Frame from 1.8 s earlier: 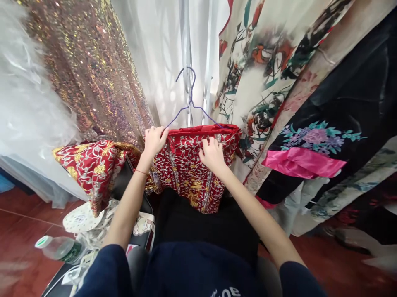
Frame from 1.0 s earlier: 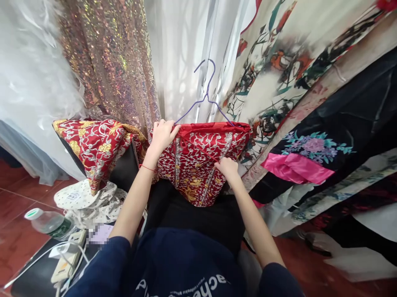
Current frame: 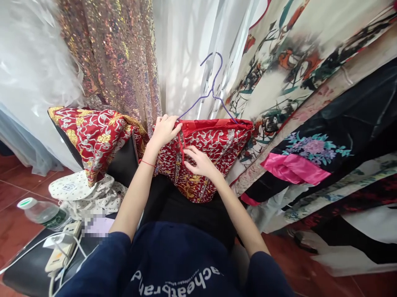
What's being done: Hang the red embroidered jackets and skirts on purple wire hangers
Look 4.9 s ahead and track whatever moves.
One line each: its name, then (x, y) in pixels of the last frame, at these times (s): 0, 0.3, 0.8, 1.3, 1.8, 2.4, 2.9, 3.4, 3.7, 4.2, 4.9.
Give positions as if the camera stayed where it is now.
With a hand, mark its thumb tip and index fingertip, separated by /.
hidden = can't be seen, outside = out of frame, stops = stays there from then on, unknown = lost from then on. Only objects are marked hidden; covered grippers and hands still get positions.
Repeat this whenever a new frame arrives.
red embroidered skirt: (205, 155) (204, 153) (203, 155) (203, 154) (206, 156) (207, 154) (207, 156) (207, 156) (204, 154) (201, 150) (196, 145)
left hand: (181, 124)/(180, 122) (175, 131)/(180, 122) (177, 133)/(180, 122) (175, 132)/(179, 122) (180, 121)/(180, 126) (184, 123)/(180, 127) (185, 124)/(184, 124) (189, 117)/(179, 125) (189, 112)/(180, 122) (188, 114)/(179, 120) (171, 112)/(168, 108)
right hand: (185, 161)/(182, 156) (192, 168)/(192, 176) (187, 188)/(186, 183) (187, 172)/(187, 178) (181, 131)/(181, 132) (179, 133)/(184, 131) (178, 130)/(180, 137) (177, 130)/(178, 136) (176, 137)/(176, 144) (190, 151)/(189, 154) (241, 147)/(238, 143)

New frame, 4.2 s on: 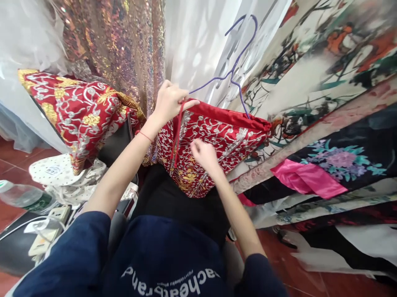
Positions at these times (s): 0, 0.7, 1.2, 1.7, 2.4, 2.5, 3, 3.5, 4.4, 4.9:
red embroidered skirt: (206, 144) (202, 138) (205, 137) (208, 141) (209, 145) (209, 145) (210, 153) (217, 183) (192, 175) (176, 129)
left hand: (198, 99)/(185, 105) (175, 94)/(172, 88) (174, 80)/(173, 87) (167, 88)/(168, 95) (176, 103)/(176, 100) (175, 105)/(178, 96) (168, 122)/(176, 112) (217, 176)/(211, 169) (172, 153)/(174, 153) (170, 67)/(184, 63)
right hand: (192, 144)/(191, 148) (252, 146)/(250, 142) (259, 150)/(255, 147) (264, 148)/(263, 145) (265, 155)/(266, 154) (264, 155)/(266, 154) (255, 159)/(264, 166) (254, 173)/(263, 187) (221, 202)/(234, 219) (187, 183)/(191, 160)

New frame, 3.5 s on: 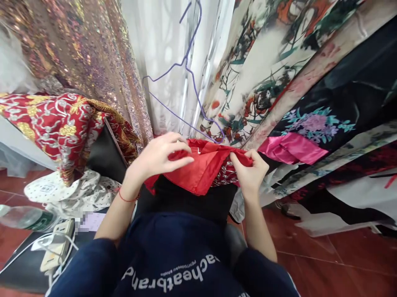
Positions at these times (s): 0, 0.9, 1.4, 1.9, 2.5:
red embroidered skirt: (198, 169) (175, 167) (148, 127) (128, 82) (69, 95)
left hand: (193, 162)/(190, 157) (156, 151)/(159, 151) (129, 69)/(143, 63) outside outside
right hand: (232, 153)/(242, 165) (200, 184)/(211, 197) (168, 174)/(170, 153) (122, 122)/(143, 105) (102, 52)/(99, 46)

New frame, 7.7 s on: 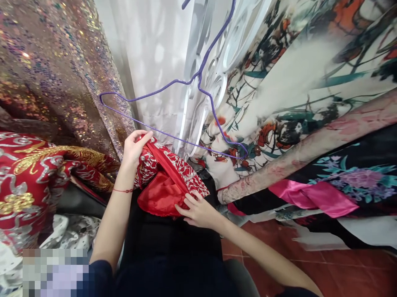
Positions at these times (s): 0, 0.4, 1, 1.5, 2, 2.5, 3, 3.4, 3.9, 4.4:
red embroidered skirt: (167, 180) (179, 182) (183, 191) (186, 196) (189, 190) (189, 188) (183, 184) (181, 184) (178, 181) (180, 174)
left hand: (154, 134)/(148, 135) (150, 127)/(152, 134) (167, 126)/(166, 128) (152, 136)/(149, 140) (160, 149)/(157, 150) (166, 154)/(164, 156) (156, 147)/(156, 149) (149, 190)/(145, 175) (137, 176)/(137, 178) (116, 115)/(120, 120)
right hand: (184, 218)/(177, 206) (225, 183)/(223, 183) (247, 196)/(237, 195) (251, 193)/(243, 193) (251, 172)/(241, 167) (248, 139)/(238, 138) (213, 142)/(213, 133) (212, 139)/(213, 134) (214, 140)/(214, 136) (223, 146)/(223, 141)

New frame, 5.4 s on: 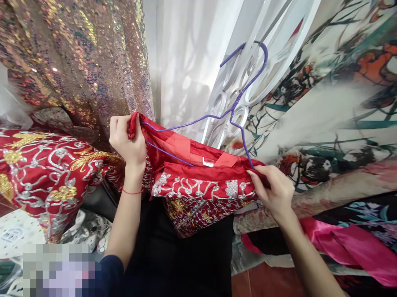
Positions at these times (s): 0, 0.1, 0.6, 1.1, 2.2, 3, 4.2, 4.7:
red embroidered skirt: (198, 186) (201, 184) (207, 182) (202, 183) (191, 179) (184, 185) (188, 187) (200, 180)
left hand: (137, 116)/(139, 125) (151, 119)/(150, 129) (146, 125)/(150, 132) (150, 133)/(167, 132) (163, 130)/(166, 132) (167, 131)/(172, 131) stops
right hand: (250, 173)/(249, 172) (258, 174)/(258, 174) (295, 167)/(291, 164) (216, 179)/(221, 185) (196, 196)/(189, 168) (184, 142)/(169, 136) (177, 127)/(173, 128) (162, 183)/(164, 185)

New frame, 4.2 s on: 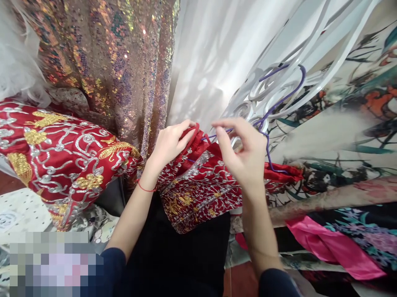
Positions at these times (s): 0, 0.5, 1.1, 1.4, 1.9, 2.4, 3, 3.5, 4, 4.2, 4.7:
red embroidered skirt: (208, 186) (214, 180) (219, 178) (218, 178) (217, 173) (218, 175) (218, 177) (218, 176) (218, 177) (209, 173) (218, 175)
left hand: (194, 132)/(196, 130) (195, 132)/(197, 130) (200, 134)/(196, 129) (200, 136)/(197, 132) (177, 163)/(173, 151) (169, 185)/(169, 185) (176, 182)/(174, 188) (178, 185)/(175, 192) (178, 181)/(174, 185) (176, 163)/(172, 165) (183, 120)/(179, 127)
right hand: (222, 129)/(212, 129) (172, 180)/(173, 181) (177, 175)/(176, 179) (176, 176)/(177, 179) (174, 178)/(175, 183) (172, 181)/(171, 188) (181, 175)/(173, 176) (187, 163)/(182, 165) (192, 162)/(186, 162) (254, 185)/(248, 179) (289, 181)/(283, 178)

